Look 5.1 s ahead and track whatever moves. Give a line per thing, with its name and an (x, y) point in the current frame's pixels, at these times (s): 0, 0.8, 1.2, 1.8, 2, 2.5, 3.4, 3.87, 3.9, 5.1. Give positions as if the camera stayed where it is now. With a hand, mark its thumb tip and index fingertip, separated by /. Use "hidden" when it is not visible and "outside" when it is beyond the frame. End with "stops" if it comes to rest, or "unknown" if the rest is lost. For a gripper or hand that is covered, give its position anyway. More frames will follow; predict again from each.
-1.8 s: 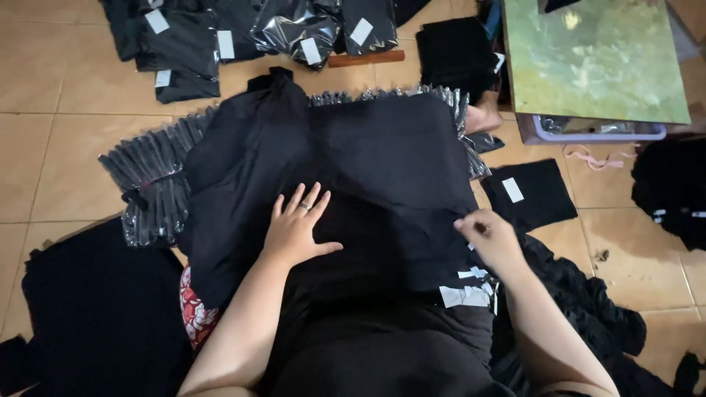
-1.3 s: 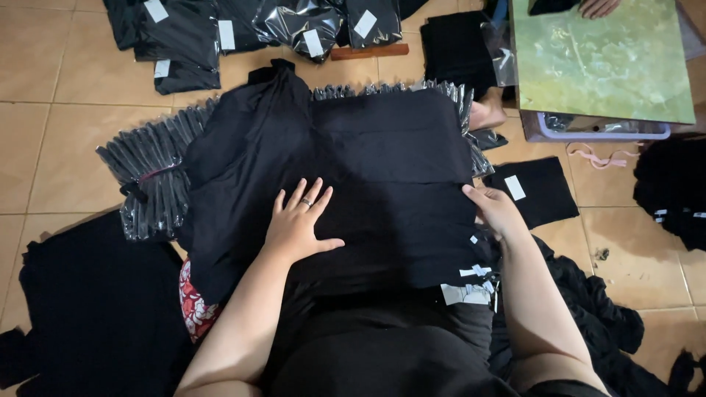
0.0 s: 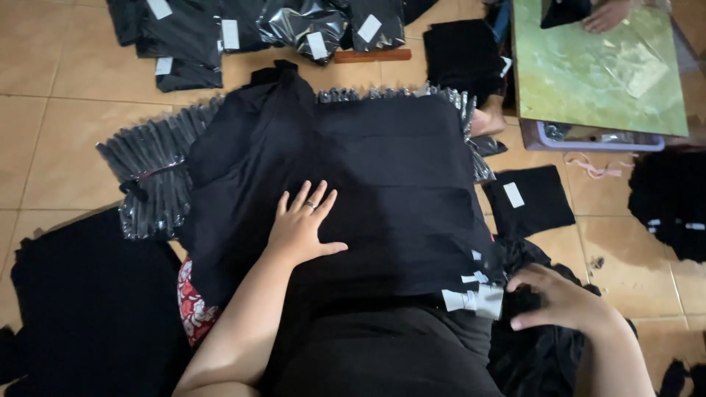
black long-sleeved shirt with white tag: (340, 212) (333, 211) (336, 194) (346, 191) (346, 193) (346, 227) (303, 232) (331, 257) (329, 260) (354, 232)
left hand: (345, 246)/(335, 191) (319, 221)/(301, 183) (254, 145)/(244, 145) (247, 120)/(236, 130) (233, 112)/(234, 121) (241, 234)/(232, 242) (242, 231)/(238, 227) (244, 234)/(245, 222) (243, 234)/(246, 224) (360, 256)/(353, 195)
right hand: (514, 326)/(506, 296) (456, 198)/(470, 182) (449, 144)/(434, 118) (479, 145)/(478, 135) (490, 148)/(492, 142) (500, 222)/(492, 217) (271, 120)/(282, 127) (465, 95)/(459, 81) (490, 110)/(484, 96) (484, 204)/(480, 204)

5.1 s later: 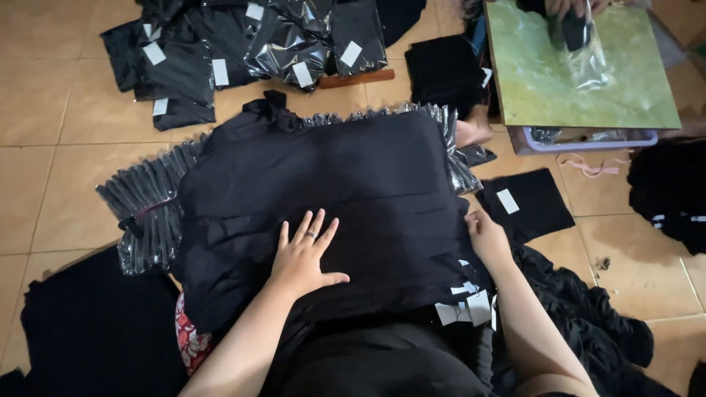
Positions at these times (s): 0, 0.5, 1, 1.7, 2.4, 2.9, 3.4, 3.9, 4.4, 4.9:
right hand: (471, 219)/(468, 219) (411, 238)/(422, 203) (459, 224)/(447, 210) (470, 209)/(470, 194) (531, 300)/(548, 263) (454, 227)/(454, 216) (469, 233)/(467, 230) (443, 236)/(431, 216) (402, 246)/(406, 214) (445, 224)/(442, 204)

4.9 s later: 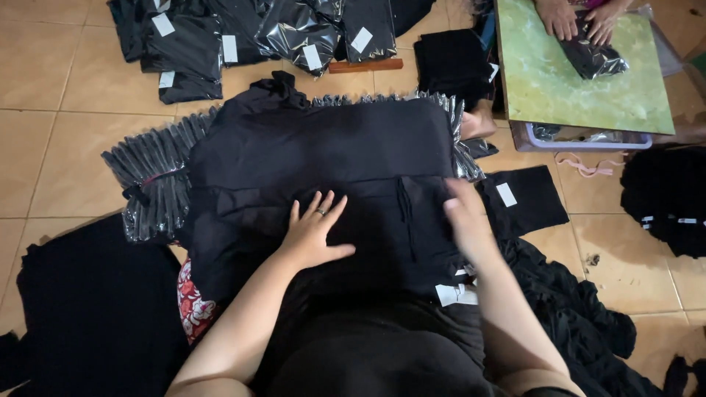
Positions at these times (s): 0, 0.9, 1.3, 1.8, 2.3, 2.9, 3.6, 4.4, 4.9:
black long-sleeved shirt with white tag: (342, 232) (340, 225) (273, 237) (296, 224) (351, 228) (352, 228) (352, 225) (354, 222) (352, 216)
left hand: (353, 253)/(346, 199) (333, 223)/(334, 208) (230, 242)/(220, 219) (248, 219)/(237, 202) (308, 193)/(308, 160) (294, 207)/(292, 178) (321, 285)/(315, 258) (297, 252)/(298, 244) (305, 204)/(291, 207)
right hand: (452, 200)/(450, 182) (393, 272)/(374, 262) (349, 231)/(340, 227) (329, 211)/(349, 192) (389, 180)/(394, 150) (403, 186)/(419, 162) (356, 242)/(347, 231) (327, 301)/(307, 260) (390, 182)/(394, 174)

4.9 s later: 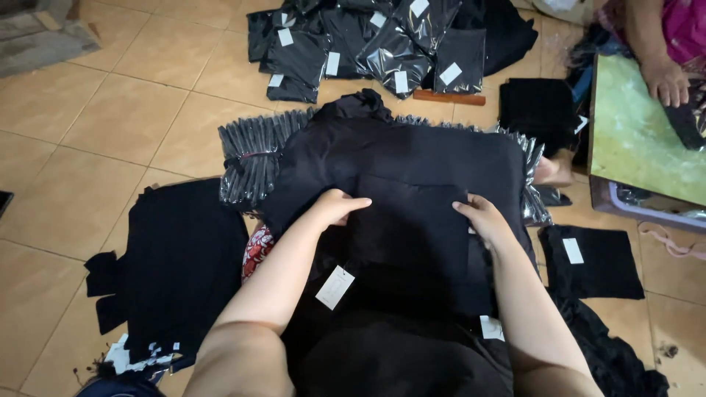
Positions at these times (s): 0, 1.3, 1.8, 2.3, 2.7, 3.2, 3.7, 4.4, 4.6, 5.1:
black long-sleeved shirt with white tag: (410, 226) (413, 224) (412, 224) (425, 230) (416, 231) (417, 230) (418, 226) (414, 225) stops
left hand: (373, 202)/(357, 204) (335, 246)/(342, 254) (376, 240)/(364, 232) (411, 223)/(388, 188) (372, 196)/(367, 184) (374, 192)/(370, 177) (367, 181)/(367, 178) (408, 219)/(404, 186) (394, 226)/(377, 191) (391, 224)/(365, 188)
right hand: (454, 203)/(459, 198) (489, 258)/(474, 270) (428, 241)/(422, 223) (470, 190)/(471, 202) (459, 197)/(459, 197) (462, 193)/(459, 200) (467, 189)/(463, 198) (413, 221)/(411, 192) (441, 224)/(453, 197) (449, 213)/(471, 189)

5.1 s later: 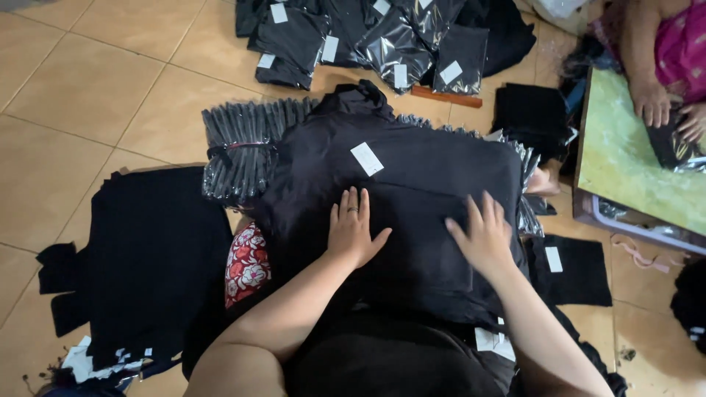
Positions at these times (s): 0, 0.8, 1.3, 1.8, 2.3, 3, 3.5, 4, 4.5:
black long-sleeved shirt with white tag: (410, 237) (405, 235) (414, 237) (456, 240) (691, 260) (587, 264) (580, 263) stops
black long-sleeved shirt with white tag: (403, 165) (403, 165) (403, 165) (403, 165) (403, 165) (403, 165) (403, 165) (388, 218) (388, 227)
left hand: (389, 231)/(364, 191) (375, 228)/(362, 191) (376, 215)/(365, 214) (444, 280)/(464, 267) (379, 199)/(396, 200) (385, 198)/(391, 187) (327, 276)/(321, 241) (289, 305)/(284, 314) (304, 296)/(290, 300)
right hand: (448, 222)/(470, 198) (406, 209)/(403, 207) (378, 242)/(391, 223) (453, 225)/(448, 225) (684, 252)/(682, 258) (537, 240)/(531, 255) (503, 285)/(518, 259) (539, 313)/(540, 312) (570, 302)/(571, 301)

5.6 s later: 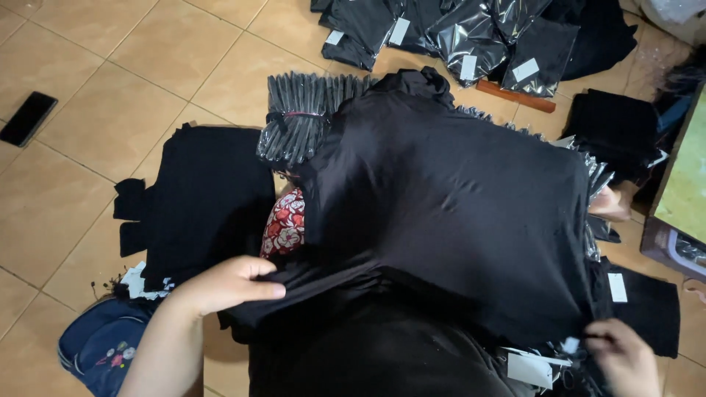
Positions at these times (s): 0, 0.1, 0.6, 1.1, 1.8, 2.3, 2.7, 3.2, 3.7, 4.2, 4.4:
left hand: (286, 290)/(278, 299) (284, 301)/(275, 303) (313, 246)/(293, 235) (378, 180)/(371, 145) (362, 156)/(356, 166) (365, 160)/(357, 154) (360, 163)/(356, 159) (362, 164)/(356, 158) (361, 165)/(351, 163) (339, 185)/(337, 186) (333, 199)/(334, 201)
right hand: (592, 343)/(585, 332) (554, 346)/(576, 332) (628, 334)/(637, 337) (563, 275)/(587, 273) (651, 330)/(645, 330) (667, 264)/(663, 263) (537, 318)/(553, 299) outside (572, 245)/(569, 216) (606, 330)/(618, 330) (595, 341)/(602, 342)

